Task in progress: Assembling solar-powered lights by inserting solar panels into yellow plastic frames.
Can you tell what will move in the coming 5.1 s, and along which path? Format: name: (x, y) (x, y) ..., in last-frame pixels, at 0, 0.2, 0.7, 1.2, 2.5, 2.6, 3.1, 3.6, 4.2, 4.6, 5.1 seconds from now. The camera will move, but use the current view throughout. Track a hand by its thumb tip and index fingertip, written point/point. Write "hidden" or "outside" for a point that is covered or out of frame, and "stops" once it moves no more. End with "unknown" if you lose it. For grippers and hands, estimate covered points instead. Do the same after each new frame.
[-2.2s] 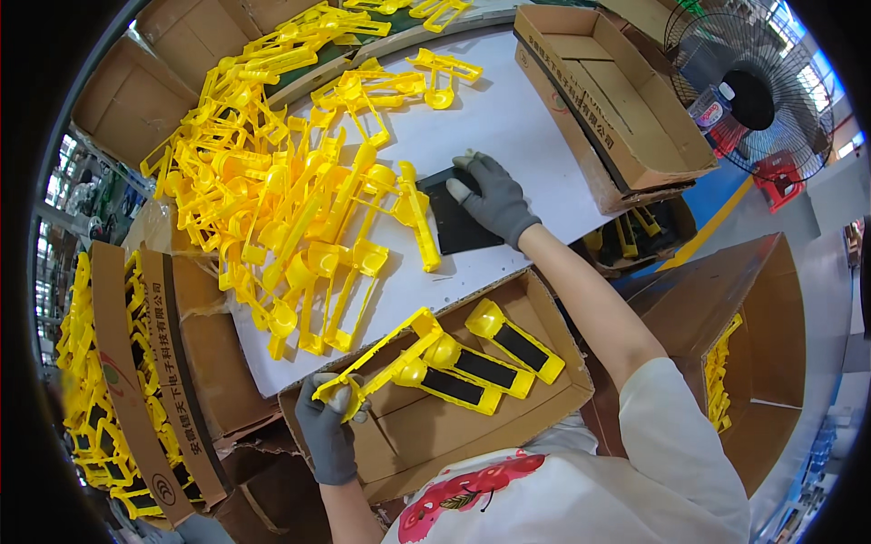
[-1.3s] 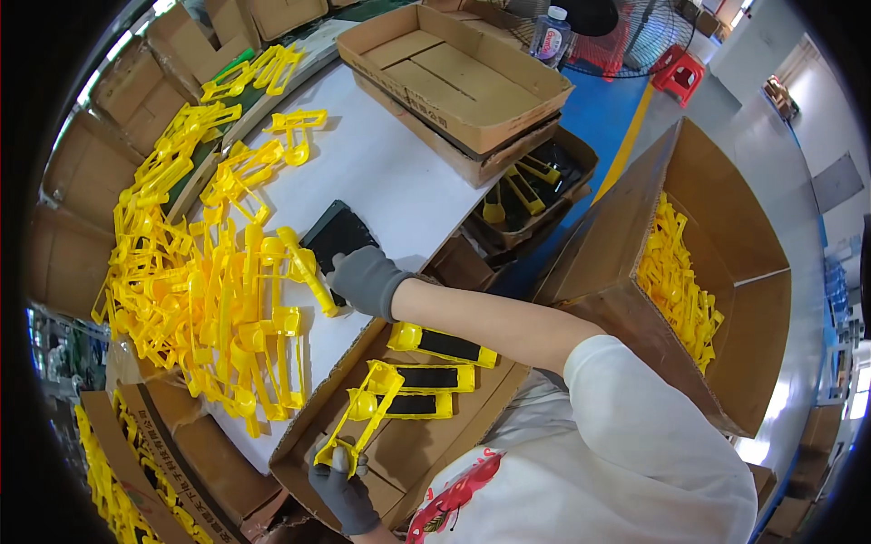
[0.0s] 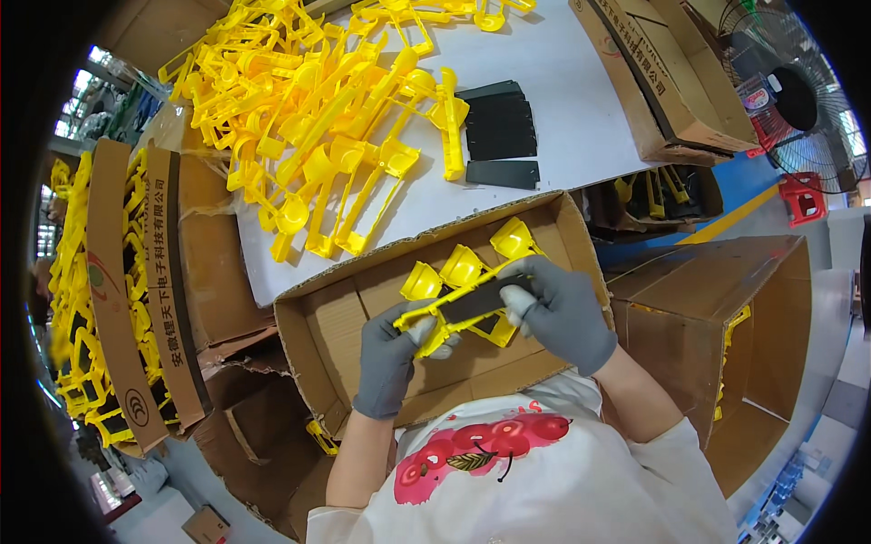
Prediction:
yellow plastic frame: (463, 302) (461, 304) (470, 297) (465, 334) (459, 317) stops
black solar panel: (479, 299) (476, 302) (481, 296) (468, 340) (457, 321) stops
yellow plastic frame: (376, 197) (376, 197) (376, 197) (376, 197) (363, 216) (366, 201) (394, 229) (460, 269) (464, 265) (466, 279) (476, 273)
black solar panel: hidden hidden hidden hidden (499, 136) (511, 132) (525, 232) (491, 295) (504, 266) (492, 279) (490, 278)
left hand: (427, 321)/(435, 304) (429, 319)/(437, 303) (437, 315)/(443, 299) (428, 349)/(432, 335) (379, 160)/(410, 139) (361, 162)/(383, 135) (375, 282)/(378, 259) (438, 298)/(441, 287) (423, 295)/(431, 273) (426, 298)/(435, 280) (432, 295)/(439, 276)
right hand: (510, 295)/(503, 279) (504, 299)/(502, 285) (503, 292)/(506, 277) (491, 334)/(492, 313) (501, 166)/(505, 142) (519, 159)/(523, 142) (541, 229)/(536, 219) (492, 304)/(492, 283) (532, 272)/(529, 264) (524, 274)/(520, 260) (522, 275)/(519, 261)

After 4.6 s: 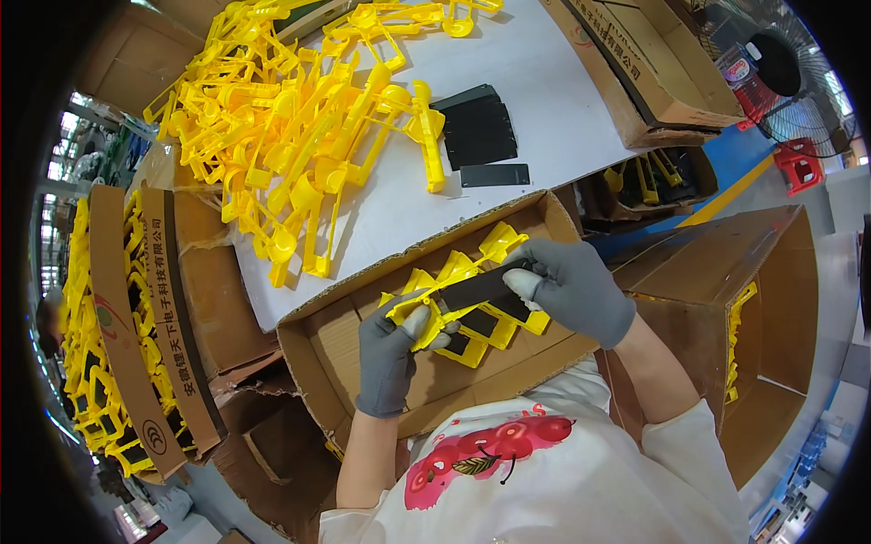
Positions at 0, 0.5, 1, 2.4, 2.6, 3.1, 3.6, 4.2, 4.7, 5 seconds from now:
yellow plastic frame: (456, 288) (465, 282) (471, 284) (422, 335) stops
black solar panel: (480, 287) (481, 283) (482, 285) (430, 340) stops
yellow plastic frame: (427, 136) (427, 136) (427, 136) (427, 136) (427, 136) (396, 131) (374, 205) (450, 269) (456, 279) (456, 310)
black solar panel: (494, 175) (494, 175) (494, 175) (487, 183) (479, 185) (484, 178) (530, 199) (482, 267) (477, 278) (466, 313)
left hand: (422, 309)/(431, 290) (429, 305)/(435, 287) (438, 310)/(444, 292) (394, 155)/(385, 144) (398, 109)/(432, 75) (336, 119)/(359, 100) (341, 232)/(343, 212) (422, 301)/(428, 280) (444, 299)/(446, 285) (432, 330)/(436, 311)
right hand: (516, 278)/(511, 264) (513, 279)/(511, 265) (509, 281)/(514, 271) (488, 192)/(495, 172) (483, 193)/(487, 170) (482, 188)/(483, 174) (528, 168)/(531, 172) (502, 258)/(500, 240) (481, 281)/(497, 244) (486, 298)/(497, 245)

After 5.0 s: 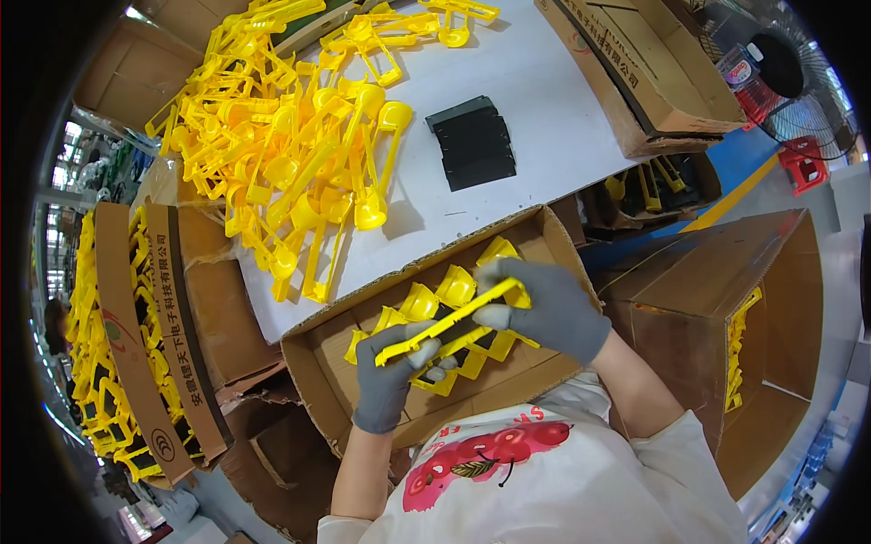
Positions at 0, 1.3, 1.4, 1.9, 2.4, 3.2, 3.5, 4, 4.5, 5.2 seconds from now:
yellow plastic frame: (452, 326) (418, 371) (386, 383) (387, 365) (385, 381) stops
black solar panel: (460, 330) (423, 372) (392, 379) (392, 371) (386, 379) stops
yellow plastic frame: (367, 170) (367, 170) (367, 170) (367, 170) (372, 165) (364, 295) (396, 309) (431, 309) (446, 340) (334, 400)
black solar panel: hidden hidden hidden (486, 176) (479, 175) (445, 290) (428, 314) (441, 316) (456, 344) (341, 401)
left hand: (428, 346)/(433, 326) (382, 390)/(383, 371) (351, 393)/(349, 375) (365, 340)/(347, 323) (374, 211)/(351, 219) (369, 342)/(337, 309) (377, 345)/(358, 313) (402, 343)/(402, 319) (425, 358)/(425, 340) (321, 395)/(316, 383)
right hand: (480, 315)/(491, 262) (453, 353)/(462, 336) (457, 366)/(462, 342) (509, 176)/(508, 159) (502, 182)/(505, 162) (478, 281)/(469, 265) (460, 294)/(453, 282) (469, 300)/(472, 286) (479, 326)/(501, 280) (501, 222)/(504, 204)

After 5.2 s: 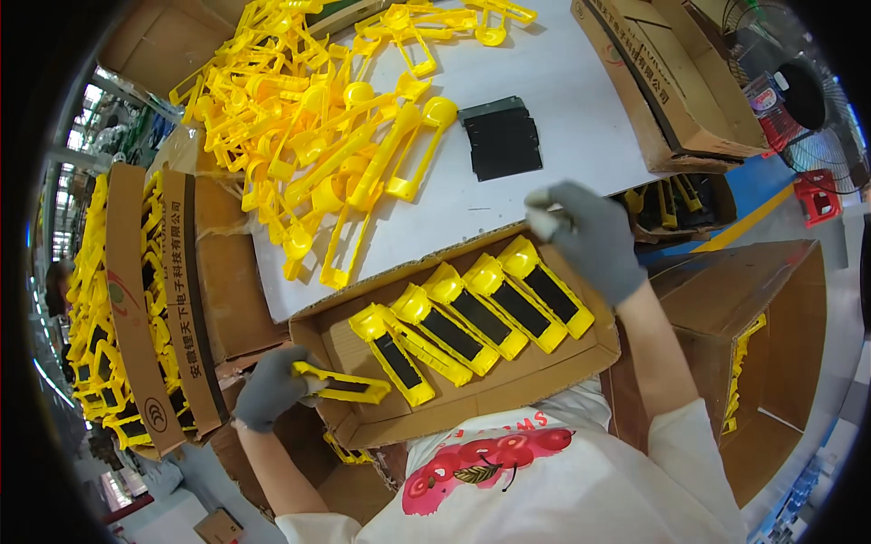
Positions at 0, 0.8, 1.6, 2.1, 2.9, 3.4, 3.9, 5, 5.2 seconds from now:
yellow plastic frame: (340, 385) (361, 352) stops
black solar panel: (347, 386) (365, 359) stops
yellow plastic frame: (422, 148) (420, 160) (405, 219) (407, 262) (462, 298) (496, 344) (532, 314) (535, 299) (535, 299)
black solar panel: hidden (498, 172) (524, 191) (497, 272) (473, 302) (503, 346) (543, 308) stops
yellow plastic frame: hidden hidden hidden (379, 163) (379, 163) (379, 163) (379, 163) (389, 178) (441, 250)
black solar panel: hidden hidden hidden hidden hidden hidden hidden (528, 217) (496, 263)
left hand: (325, 379)/(320, 366) (460, 119)/(437, 102) (382, 225)/(364, 214) (372, 287)/(343, 271) (433, 323)/(434, 305) (477, 343)/(477, 330) (514, 264)/(491, 251) (350, 220)/(343, 204) (405, 286)/(408, 259)
right hand: (527, 221)/(532, 204) (491, 185)/(490, 163) (533, 174)/(536, 175) (518, 264)/(515, 252) (485, 303)/(501, 274) (531, 350)/(545, 331) (534, 200)/(535, 181) (557, 198)/(554, 199) (527, 252)/(521, 244)

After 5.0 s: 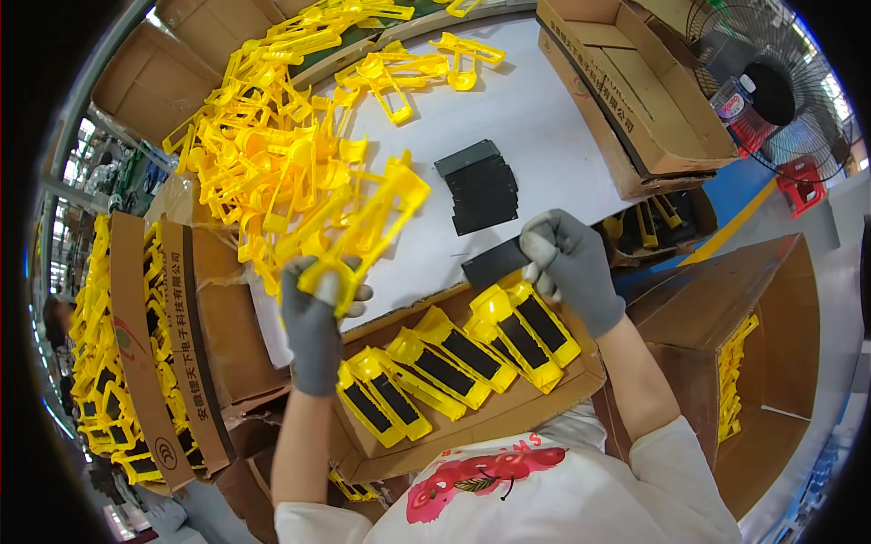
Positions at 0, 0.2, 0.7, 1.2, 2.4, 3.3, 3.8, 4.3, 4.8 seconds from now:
yellow plastic frame: (367, 234) (420, 300) (447, 335) (451, 329) (477, 392) (470, 351) stops
black solar panel: (498, 261) (467, 312) (461, 339) (467, 337) (482, 394) (474, 354) stops
yellow plastic frame: hidden (376, 207) (376, 207) (376, 207) (376, 207) (373, 212) (375, 206) (276, 166) (445, 316)
black solar panel: hidden hidden hidden hidden hidden hidden (486, 225) (480, 225) (500, 318)
left hand: (334, 277)/(327, 262) (390, 335)/(391, 309) (423, 363)/(426, 339) (419, 355)/(425, 331) (459, 392)/(458, 380) (385, 173)/(414, 158) (330, 185)/(347, 175) (248, 221)/(245, 193) (400, 347)/(406, 327)
right hand: (523, 241)/(521, 241) (498, 296)/(493, 287) (480, 329)/(493, 317) (498, 325)/(501, 319) (513, 398)/(525, 385) (497, 237)/(506, 231) (512, 217)/(508, 197) (486, 230)/(479, 211) (516, 290)/(515, 281)

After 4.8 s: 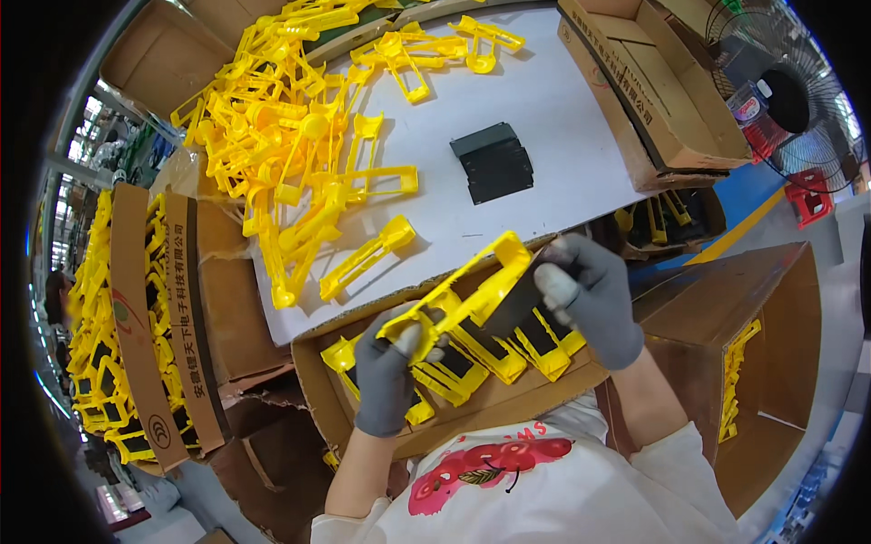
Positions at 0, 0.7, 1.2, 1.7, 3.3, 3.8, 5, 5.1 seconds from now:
yellow plastic frame: (459, 296) (478, 314) (504, 368) (514, 348) hidden hidden hidden hidden
black solar panel: (517, 299) (492, 319) (512, 370) (517, 349) hidden hidden hidden hidden
yellow plastic frame: (367, 258) (367, 258) (367, 258) (367, 258) (494, 320) (481, 309) (529, 348) (540, 348)
black solar panel: hidden hidden hidden hidden (528, 243) (501, 316) (537, 350) (547, 349)
left hand: (412, 326)/(418, 306) (456, 343)/(457, 322) (487, 366)/(486, 356) (499, 331)/(488, 309) (451, 336)/(454, 298) (449, 333)/(453, 311) (518, 343)/(511, 331) (529, 338)/(519, 317)
right hand: (536, 272)/(534, 264) (514, 322)/(526, 303) (540, 375)/(550, 362) (563, 341)/(575, 322) (547, 248)/(553, 243) (526, 312)/(527, 304) (561, 362)/(571, 351) (565, 361)/(579, 350)

